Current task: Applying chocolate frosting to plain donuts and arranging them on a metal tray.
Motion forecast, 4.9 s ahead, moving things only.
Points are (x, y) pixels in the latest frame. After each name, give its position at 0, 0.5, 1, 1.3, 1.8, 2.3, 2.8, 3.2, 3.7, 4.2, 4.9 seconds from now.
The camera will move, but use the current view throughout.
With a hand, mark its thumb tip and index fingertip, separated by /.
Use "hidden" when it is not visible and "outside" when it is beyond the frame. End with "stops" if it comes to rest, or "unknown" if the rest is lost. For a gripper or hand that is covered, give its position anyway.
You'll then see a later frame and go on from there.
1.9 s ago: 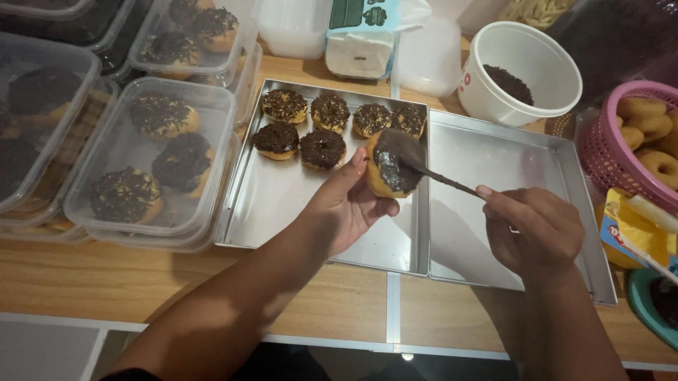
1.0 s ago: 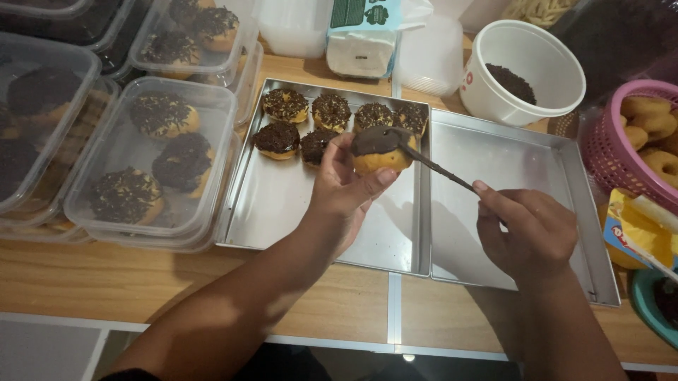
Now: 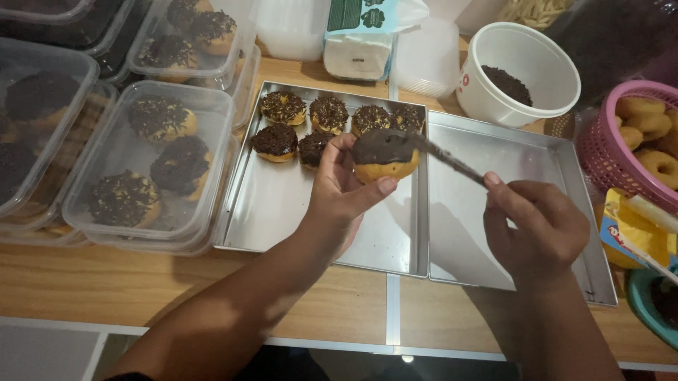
chocolate-frosted donut: (385, 156) (380, 151) (380, 155) (393, 162) (383, 152) (385, 165) (396, 178) (395, 182) (391, 190) (387, 186) (403, 173)
chocolate-coated spreading knife: (456, 164) (460, 164) (457, 169) (442, 183) (441, 188) (445, 189) (444, 194) (445, 195) (453, 179) (451, 189) (453, 171)
left hand: (388, 185)/(358, 149) (374, 180)/(360, 140) (363, 174)/(384, 145) (382, 186)/(386, 146) (361, 171)/(381, 149) (360, 180)/(387, 128) (370, 193)/(401, 138) (368, 197)/(405, 141) (355, 187)/(414, 168) (352, 181)/(415, 160) (388, 194)/(397, 147)
right hand: (498, 183)/(490, 186) (500, 188)/(495, 185) (498, 190)/(496, 184) (482, 193)/(481, 193) (486, 194)/(482, 198) (487, 191)/(484, 198) (484, 193)/(481, 200) (491, 194)/(487, 202) (496, 195)/(492, 191) (495, 202)/(489, 202) (498, 190)/(486, 186)

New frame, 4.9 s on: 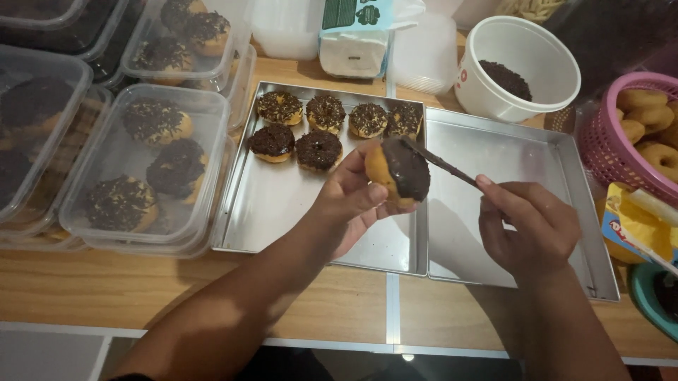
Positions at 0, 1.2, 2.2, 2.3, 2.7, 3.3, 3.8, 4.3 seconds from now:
chocolate-frosted donut: (398, 173) (380, 168) (396, 168) (396, 167) (403, 174) (394, 167) (383, 159) (390, 171)
chocolate-coated spreading knife: (449, 169) (435, 198) (443, 187) (449, 177) (450, 174) (443, 182) (441, 194) (443, 179)
left hand: (383, 194)/(392, 146) (362, 155)/(388, 150) (382, 178)/(392, 147) (384, 182)/(394, 145) (397, 201)/(400, 145) (385, 186)/(389, 142) (360, 160)/(391, 147) (356, 174)/(397, 143)
right hand: (495, 188)/(482, 184) (483, 198)/(475, 201) (493, 193)/(482, 191) (497, 191)/(487, 188) (500, 189)/(482, 186) (496, 191)/(481, 190) (490, 195)/(483, 198) (491, 188)/(483, 187)

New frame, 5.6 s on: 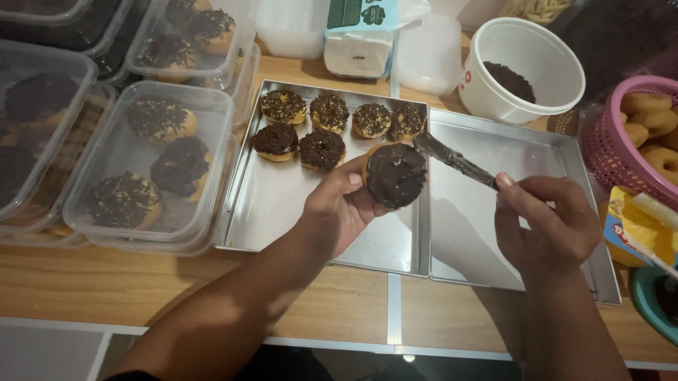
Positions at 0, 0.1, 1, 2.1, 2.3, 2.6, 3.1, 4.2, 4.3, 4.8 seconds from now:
chocolate-frosted donut: (395, 175) (396, 177) (408, 173) (395, 163) (395, 164) (380, 151) (383, 151) (384, 158) stops
chocolate-coated spreading knife: (462, 164) (451, 178) (456, 175) (451, 176) (443, 183) (452, 174) (454, 170) (451, 176) (456, 171) (462, 169)
left hand: (365, 181)/(405, 148) (367, 184)/(405, 150) (402, 195)/(401, 147) (377, 166)/(390, 152) (379, 168)/(387, 153) (361, 154)/(379, 141) (352, 156)/(385, 140) (350, 166)/(384, 147) (350, 165)/(385, 145) (353, 171)/(389, 146)
right hand: (504, 180)/(500, 185) (495, 184)/(493, 192) (506, 191)/(493, 189) (496, 187)/(492, 193) (489, 188)/(482, 193) (497, 188)/(494, 194) (501, 184)/(490, 186) (495, 186)/(491, 189) (505, 185)/(495, 185) (504, 188)/(501, 185)

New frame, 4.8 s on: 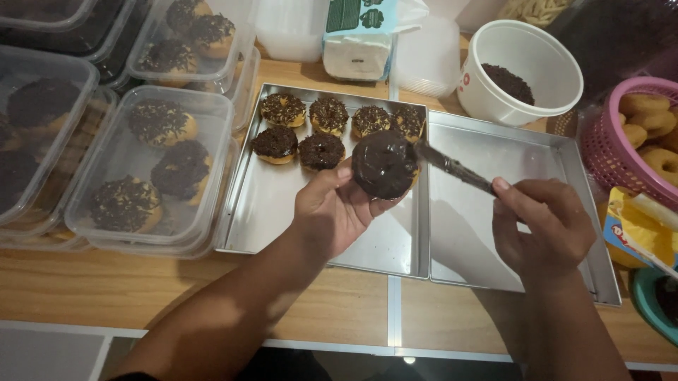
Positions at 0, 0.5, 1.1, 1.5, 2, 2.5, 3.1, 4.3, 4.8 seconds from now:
chocolate-frosted donut: (385, 164) (395, 172) (407, 172) (399, 161) (389, 167) (390, 169) (394, 179) (448, 238) (496, 214)
chocolate-coated spreading knife: (460, 170) (450, 174) (451, 173) (490, 146) (629, 135) outside outside outside outside
left hand: (352, 172)/(387, 147) (363, 182)/(397, 150) (378, 182)/(401, 151) (369, 171)/(389, 142) (360, 173)/(376, 148) (359, 178)/(374, 163) (365, 187)/(386, 158) (415, 220)/(452, 221) (426, 230)/(475, 261)
right hand: (502, 189)/(498, 185) (495, 187)/(493, 188) (503, 188)/(492, 187) (521, 185)/(513, 174) (656, 182)/(657, 171) outside outside (471, 272)/(485, 201) (515, 243)/(523, 187)

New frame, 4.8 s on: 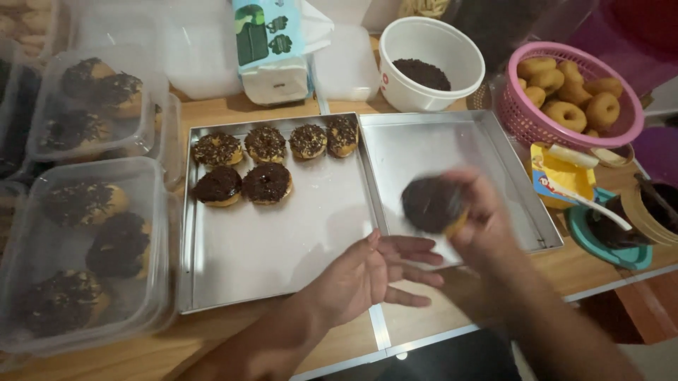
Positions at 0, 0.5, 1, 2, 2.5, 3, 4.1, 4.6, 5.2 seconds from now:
chocolate-frosted donut: (434, 205) (438, 65) hidden hidden (443, 42) (438, 42) (362, 142) (305, 188) (320, 187)
left hand: (380, 236)/(431, 250) (406, 263)/(464, 310) (385, 237)/(452, 298) (386, 236)/(447, 291) (384, 239)/(447, 293) (383, 240)/(447, 293) (408, 263)/(457, 315) stops
right hand: (456, 229)/(451, 175) (433, 60)/(442, 51) (429, 71)/(435, 82) (398, 74)/(393, 75) (461, 30)/(429, 33) (459, 36)/(433, 23) (377, 160)/(378, 126) (320, 206)/(313, 169) (331, 213)/(332, 158)

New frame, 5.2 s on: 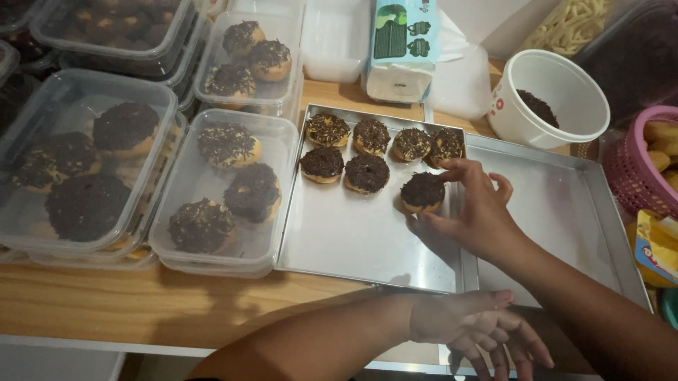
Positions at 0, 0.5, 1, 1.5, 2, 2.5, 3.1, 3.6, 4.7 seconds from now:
chocolate-frosted donut: (423, 194) (417, 188) (411, 179) stops
plain golden donut: hidden hidden hidden hidden outside outside outside (589, 255) (536, 291)
left hand: (512, 292)/(543, 362) (512, 293)/(544, 364) (515, 291)/(542, 362) (504, 299)/(539, 368) (506, 295)/(540, 370) (503, 290)/(541, 363) (502, 282)/(544, 358) (489, 269)/(525, 286) (494, 300)/(499, 265)
right hand: (425, 221)/(445, 169) (414, 216)/(436, 168) (409, 206)/(430, 166) (660, 118)/outside outside outside outside (583, 280)/(618, 263) outside

